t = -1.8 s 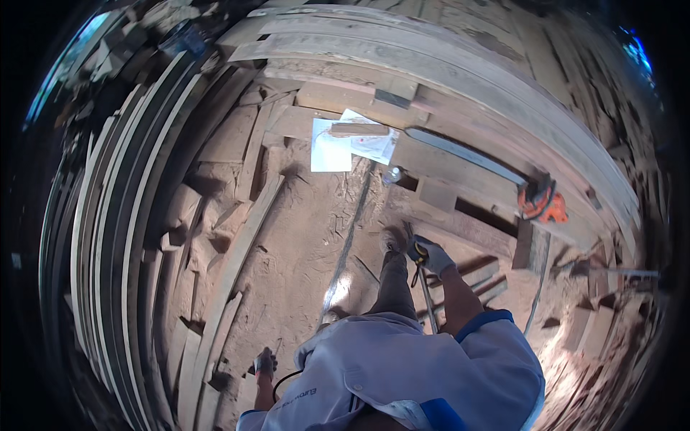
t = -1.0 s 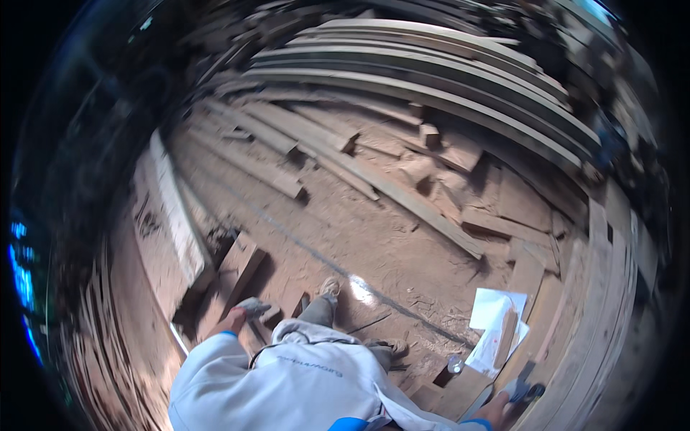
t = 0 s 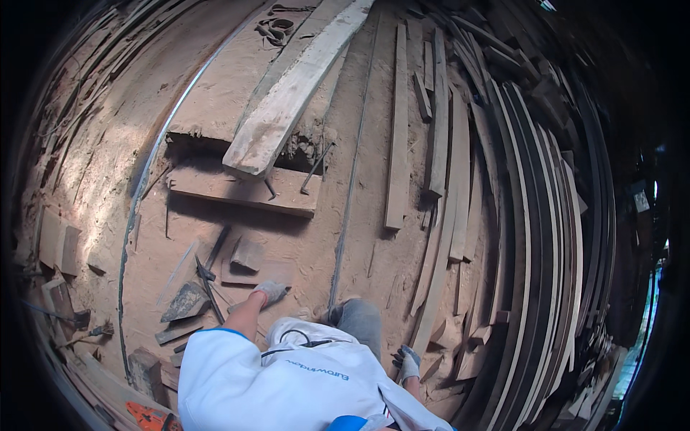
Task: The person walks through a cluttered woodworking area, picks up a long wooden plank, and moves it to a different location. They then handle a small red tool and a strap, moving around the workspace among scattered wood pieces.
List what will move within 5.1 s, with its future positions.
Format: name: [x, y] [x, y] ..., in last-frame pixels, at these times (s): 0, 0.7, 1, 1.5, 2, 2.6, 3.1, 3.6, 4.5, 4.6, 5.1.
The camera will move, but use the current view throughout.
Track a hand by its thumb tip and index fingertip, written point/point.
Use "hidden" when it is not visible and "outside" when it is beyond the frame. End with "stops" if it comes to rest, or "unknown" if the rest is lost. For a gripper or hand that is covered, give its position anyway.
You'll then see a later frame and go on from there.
beige webbing strap: [275, 29] [275, 29] [275, 29] [275, 29] [275, 29] [275, 29] [275, 29] [275, 29] outside outside outside
left hand: [285, 290]/[281, 289] [316, 188]/[317, 196] [321, 165]/[315, 175] [341, 74]/[334, 82] [356, 44]/[352, 51] [333, 31]/[333, 35] [410, 25]/[417, 30] [428, 13]/[431, 15] [375, 23]/[378, 23] [367, 20]/[371, 22] [367, 16]/[365, 20]
right hand: [403, 349]/[402, 347] [441, 190]/[438, 193] [425, 129]/[422, 132] [422, 107]/[420, 110] [425, 56]/[424, 59] [384, 13]/[382, 14] [320, 13]/[316, 15] [301, 16]/[295, 17] outside outside outside

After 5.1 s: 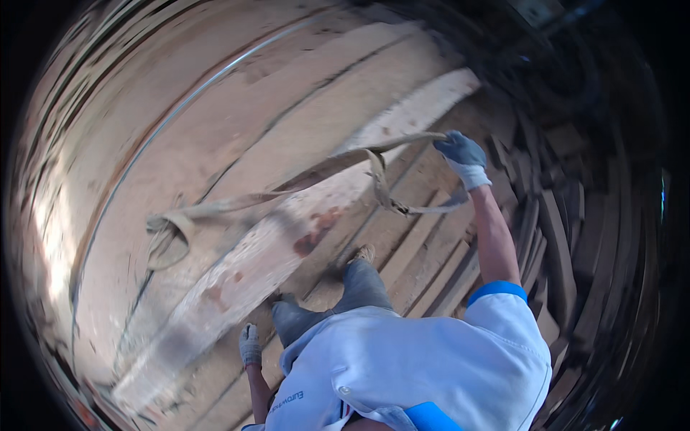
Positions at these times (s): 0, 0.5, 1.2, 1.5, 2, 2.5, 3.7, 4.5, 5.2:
beige webbing strap: [313, 176] [451, 143] [389, 78] [343, 94] [303, 156] stops
left hand: [253, 325]/[252, 323] [391, 198]/[372, 175] [370, 181]/[361, 190] [359, 183]/[356, 193] [392, 195]/[389, 204] [436, 175]/[434, 183] [453, 154]/[451, 157] [464, 124]/[461, 128] [481, 150]/[480, 154]
right hand: [440, 143]/[446, 140] [531, 146]/[532, 144] [450, 14]/[447, 11] [379, 4]/[374, 3] [361, 73]/[357, 66] [457, 98]/[455, 98] [477, 92]/[473, 93] [478, 81]/[476, 83] [488, 80]/[486, 84]

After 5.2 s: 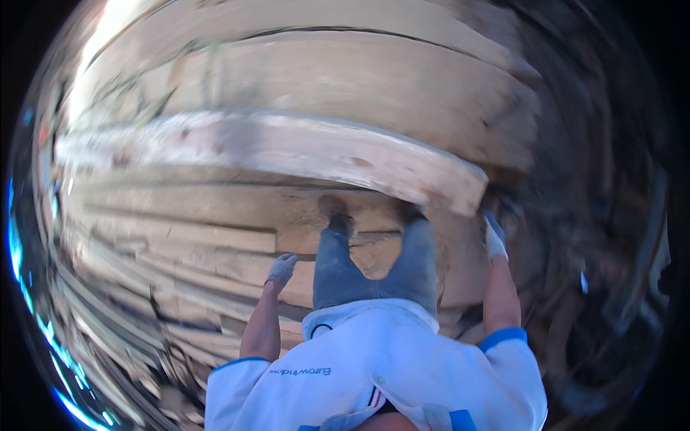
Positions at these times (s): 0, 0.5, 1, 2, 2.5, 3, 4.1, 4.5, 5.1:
long pale wooden plank with brown stains: [270, 142] [270, 142] [297, 151] [322, 134] [327, 140] [314, 172] [282, 263] [159, 182] [159, 182]
left hand: [296, 257]/[298, 258] [387, 299]/[377, 301] [423, 292]/[417, 292] [437, 233]/[435, 229] [447, 196]/[445, 190] [409, 232]/[413, 225] [355, 298]/[338, 311] [386, 301]/[371, 312] [426, 295]/[418, 293]
right hand: [487, 217]/[484, 218] [486, 165]/[481, 170] [466, 160]/[460, 162] [467, 157]/[464, 162] [466, 167]/[463, 172] [439, 208]/[436, 214] [395, 303]/[399, 304] [413, 231]/[413, 227] [408, 183]/[407, 183]

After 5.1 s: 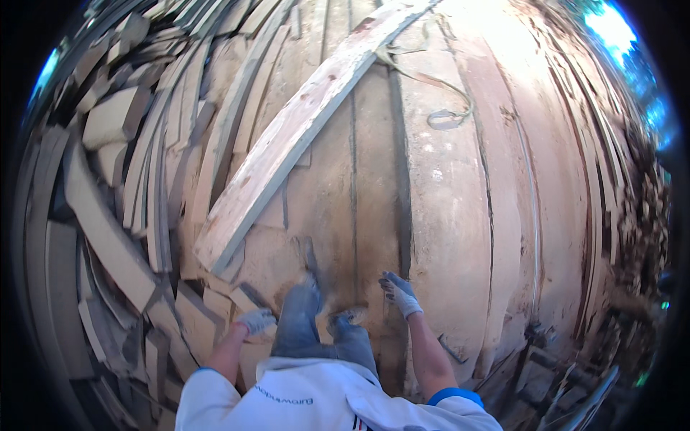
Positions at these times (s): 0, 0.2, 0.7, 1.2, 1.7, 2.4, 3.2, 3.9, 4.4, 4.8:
beige webbing strap: [420, 78] [420, 78] [420, 78] [420, 78] [420, 78] [399, 72] [385, 47] [391, 57] [392, 81] outside
left hand: [273, 319]/[267, 310] [274, 288]/[269, 284] [302, 170]/[299, 174] [291, 145]/[270, 144] [300, 121]/[292, 129] [294, 112]/[291, 119] [308, 82]/[307, 85] [329, 74]/[331, 80] [287, 40]/[286, 43] outside
right hand: [389, 278]/[384, 279] [407, 301]/[403, 302] [436, 217]/[438, 215] [436, 137]/[449, 144] [440, 129]/[444, 135] [423, 116]/[432, 126] [372, 81]/[375, 80] [363, 88]/[365, 88] [371, 70]/[368, 74] [405, 40]/[411, 45]

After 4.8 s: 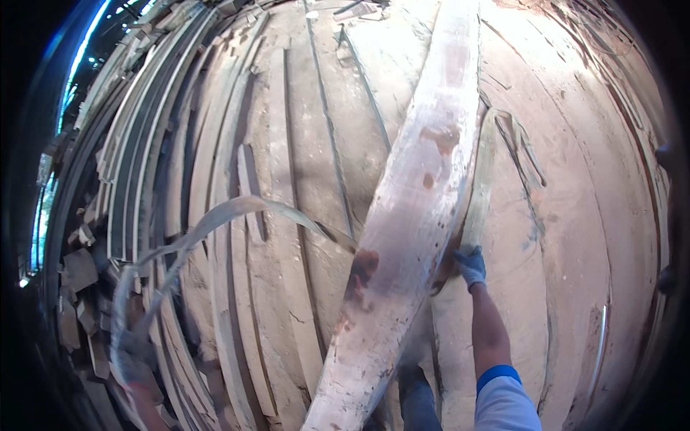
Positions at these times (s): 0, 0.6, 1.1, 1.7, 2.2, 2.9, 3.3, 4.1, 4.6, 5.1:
beige webbing strap: [291, 215] [419, 283] [390, 382] outside [512, 390] [616, 330] [599, 202] [544, 115] [451, 143] [411, 271]
left hand: [105, 306]/[108, 301] [318, 382]/[322, 358] outside outside outside [441, 408]/[430, 396] unknown
right hand: [457, 251]/[469, 245] [399, 354]/[391, 339] outside [604, 388]/[597, 371] [640, 316]/[633, 299] unknown

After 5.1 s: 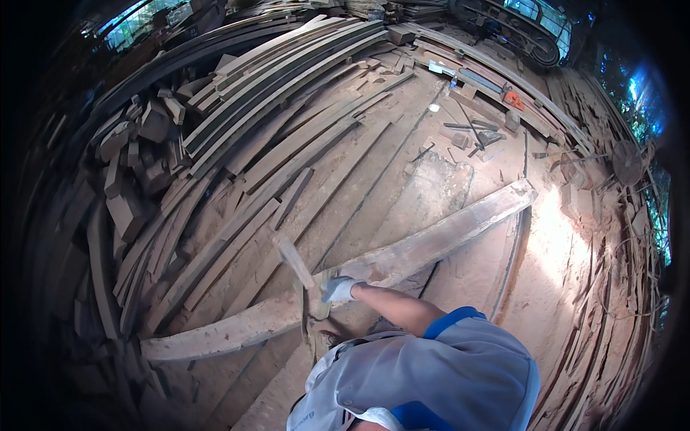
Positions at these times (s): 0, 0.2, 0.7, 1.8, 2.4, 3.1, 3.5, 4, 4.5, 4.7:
left hand: [298, 385]/[302, 385] [305, 377]/[309, 377] [307, 322]/[307, 324] [354, 282]/[354, 283] [372, 155]/[371, 158] [371, 159]/[370, 164] [380, 91]/[377, 94] [346, 108]/[347, 110] [357, 73]/[357, 75] [365, 79]/[366, 81]
right hand: [324, 299]/[328, 295] [357, 311]/[357, 307] [444, 315]/[442, 317] [459, 291]/[456, 294] [470, 131]/[468, 131] [450, 146]/[449, 150] [443, 94]/[440, 97] [416, 114]/[415, 119] [406, 81]/[406, 83] [411, 60]/[409, 62]

